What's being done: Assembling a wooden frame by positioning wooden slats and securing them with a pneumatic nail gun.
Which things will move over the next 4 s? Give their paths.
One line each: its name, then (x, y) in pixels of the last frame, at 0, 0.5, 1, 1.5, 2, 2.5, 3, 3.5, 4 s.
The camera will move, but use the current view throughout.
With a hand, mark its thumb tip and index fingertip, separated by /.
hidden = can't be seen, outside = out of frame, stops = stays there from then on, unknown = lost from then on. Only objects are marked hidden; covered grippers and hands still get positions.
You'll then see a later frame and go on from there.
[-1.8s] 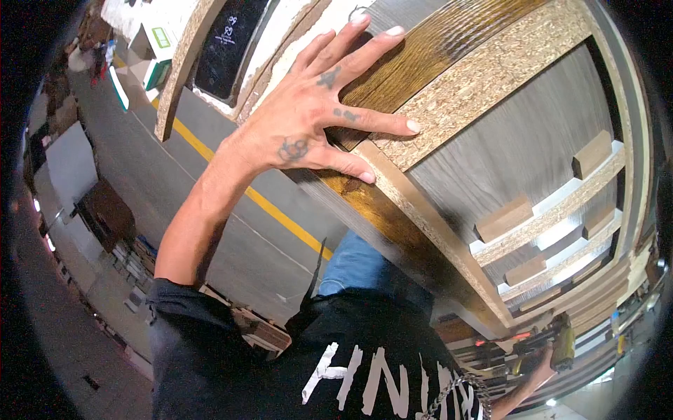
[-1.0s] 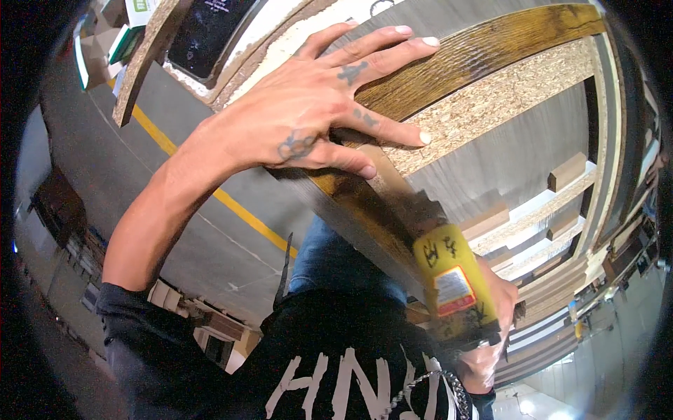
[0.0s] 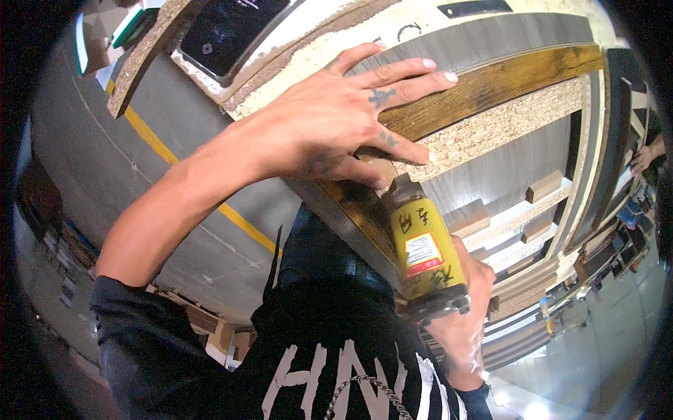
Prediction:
yellow pneumatic nail gun: (425, 247) (458, 284) (464, 318) (486, 317) stops
ladder-shaped particleboard frame: (520, 220) (520, 220) (520, 220) (498, 213) (499, 218) (547, 308) (511, 221) (486, 204) (501, 231)
left hand: (371, 174)/(424, 165) (377, 181)/(423, 157) (432, 139)/(437, 78) (436, 82)/(442, 53) (495, 78)/(505, 34) unknown
right hand: (404, 287)/(425, 242) (426, 292)/(452, 248) (447, 314)/(457, 308) (475, 296)/(479, 300) (497, 266)/(497, 270) (504, 345)/(513, 327) (487, 286)/(497, 279) (471, 276)/(476, 280) (471, 297)/(476, 300)

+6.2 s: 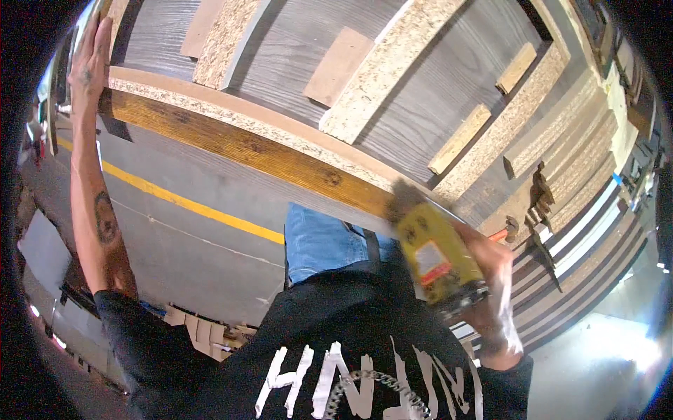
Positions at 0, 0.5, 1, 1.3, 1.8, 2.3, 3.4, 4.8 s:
yellow pneumatic nail gun: (436, 255) (386, 220) (373, 209) (273, 180) (224, 142) (180, 135) (83, 90) hidden
right hand: (427, 273)/(443, 230) (389, 254)/(399, 202) (381, 236)/(381, 199) (305, 205)/(305, 165) (241, 171)/(251, 140) (194, 171)/(204, 125) (90, 117)/(102, 81) unknown

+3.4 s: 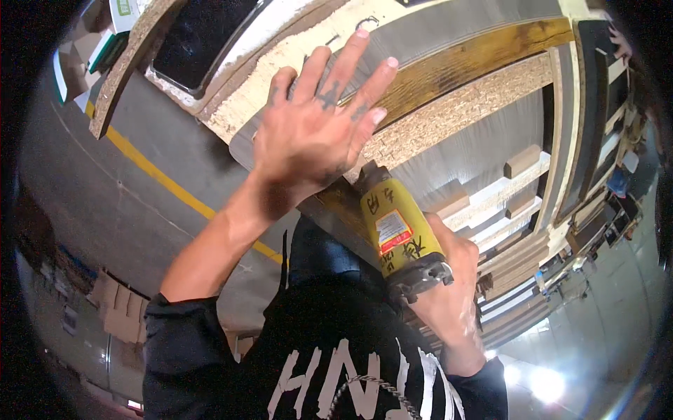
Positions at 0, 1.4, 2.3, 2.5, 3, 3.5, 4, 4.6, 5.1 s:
yellow pneumatic nail gun: (399, 229) (576, 123) (572, 138) (566, 130) (582, 166) (558, 204) (550, 201) (555, 199) (542, 255)
left hand: (370, 111)/(393, 69) (474, 114)/(501, 44) (471, 123)/(496, 52) (469, 118)/(495, 49) (475, 114)/(495, 45) (503, 71)/(523, 19) (505, 77)/(534, 31) (508, 77)/(538, 30) (501, 55)/(518, 9)
right hand: (394, 258)/(409, 228) (568, 137)/(564, 120) (560, 167)/(562, 139) (559, 165)/(565, 134) (569, 189)/(568, 170) (549, 221)/(554, 209) (542, 223)/(550, 199) (545, 221)/(552, 198) (532, 265)/(538, 257)

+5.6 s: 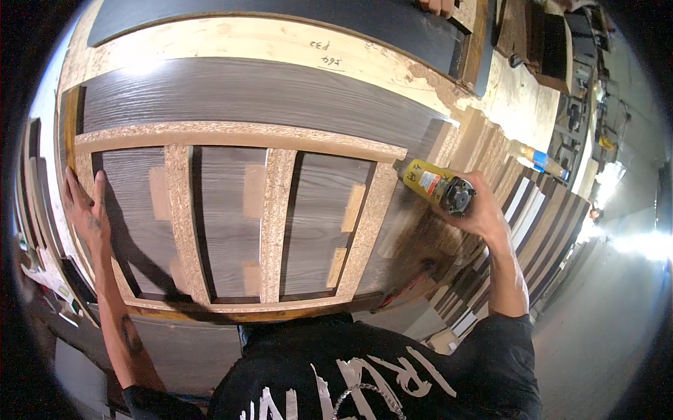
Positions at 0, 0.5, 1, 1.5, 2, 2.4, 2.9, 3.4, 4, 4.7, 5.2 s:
yellow pneumatic nail gun: (434, 185) (435, 195) (432, 197) (425, 190) (356, 174) (347, 174) (326, 162) (280, 130) (209, 130) (287, 206) (375, 271)
left hand: (98, 173)/(69, 166) (95, 177)/(67, 167) (96, 176)/(67, 166) (97, 176)/(67, 168) (103, 171)/(71, 163) (101, 173)/(70, 165) (105, 170)/(71, 163) (109, 167)/(72, 162) (111, 167)/(71, 165) (119, 161)/(82, 147) (117, 197)/(89, 185)
right hand: (440, 213)/(444, 175) (440, 225)/(442, 178) (434, 214)/(434, 179) (427, 204)/(430, 182) (392, 207)/(368, 154) (363, 208)/(349, 158) (342, 199)/(337, 160) (298, 186)/(309, 148) (224, 172)/(238, 134) (282, 237)/(303, 196) (360, 281)/(381, 262)

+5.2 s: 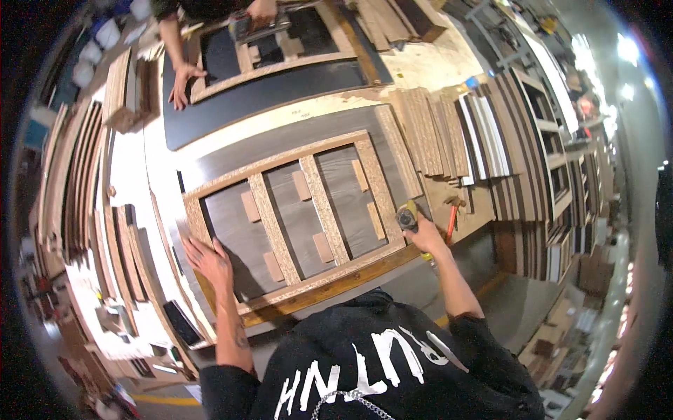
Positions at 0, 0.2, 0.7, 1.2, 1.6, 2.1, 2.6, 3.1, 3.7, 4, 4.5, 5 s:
yellow pneumatic nail gun: (408, 217) (420, 212) (431, 210) stops
ladder-shaped particleboard frame: (299, 218) (299, 218) (269, 218) (313, 218) (538, 153) (563, 150) (552, 150) (551, 140) stops
narrow brown-edged particleboard slat: hidden hidden hidden hidden hidden hidden hidden hidden hidden (472, 137) (282, 207) (276, 212)
white-edged particleboard slat: hidden hidden hidden hidden hidden hidden hidden hidden hidden (482, 139) (332, 207) (325, 210)
left hand: (215, 240)/(191, 236) (223, 269)/(200, 267) (222, 265)/(206, 262) (216, 267)/(203, 266) (437, 140)/(401, 106) (530, 67)/(522, 55) (526, 126)/(514, 111) (544, 124)/(536, 108) (338, 252)/(328, 252) (357, 259)/(347, 258) (311, 230)/(292, 222) (289, 231)/(269, 217)
right hand: (405, 233)/(413, 214) (413, 225)/(428, 212) (398, 213)/(411, 205) (396, 211)/(409, 206) (550, 218)/(549, 216) (558, 214)/(558, 221) (548, 204)/(558, 216) (561, 209)/(566, 217) (461, 171)/(482, 166) (468, 172)/(468, 165) (342, 240)/(351, 223) (331, 233)/(339, 219)

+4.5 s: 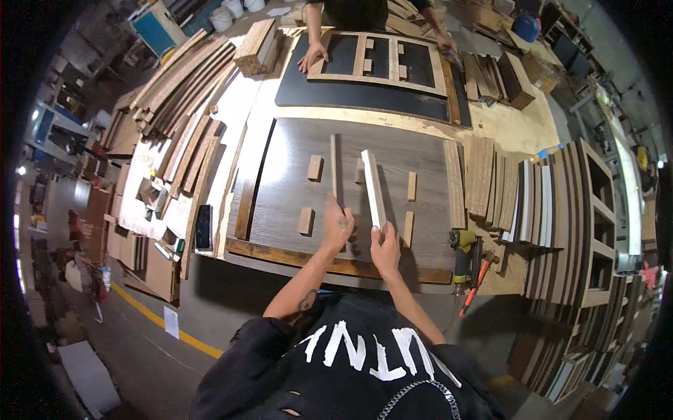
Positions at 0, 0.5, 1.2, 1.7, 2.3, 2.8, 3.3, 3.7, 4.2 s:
narrow brown-edged particleboard slat: (336, 176) (329, 181) (323, 191) stops
wide particleboard slat: hidden hidden hidden hidden (209, 150) (211, 157) (195, 143) (285, 187) (278, 189)
wide dark-edged particleboard slat: hidden hidden hidden (196, 150) (199, 147) (206, 151) (190, 135) (213, 178) (223, 182)
left hand: (350, 208)/(339, 196) (334, 204)/(324, 184) (311, 197)/(302, 181) (207, 172)/(197, 162) (215, 169)/(198, 151) (210, 167)/(203, 156) (193, 159)/(186, 150) (228, 190)/(228, 193) (228, 205)/(233, 206)
right hand: (371, 230)/(387, 224) (367, 227)/(379, 219) (373, 229)/(386, 223) (342, 225)/(359, 223) (340, 234)/(351, 230) (332, 241)/(344, 235) (317, 232)/(331, 226) (262, 194)/(281, 188) (261, 209)/(284, 194)

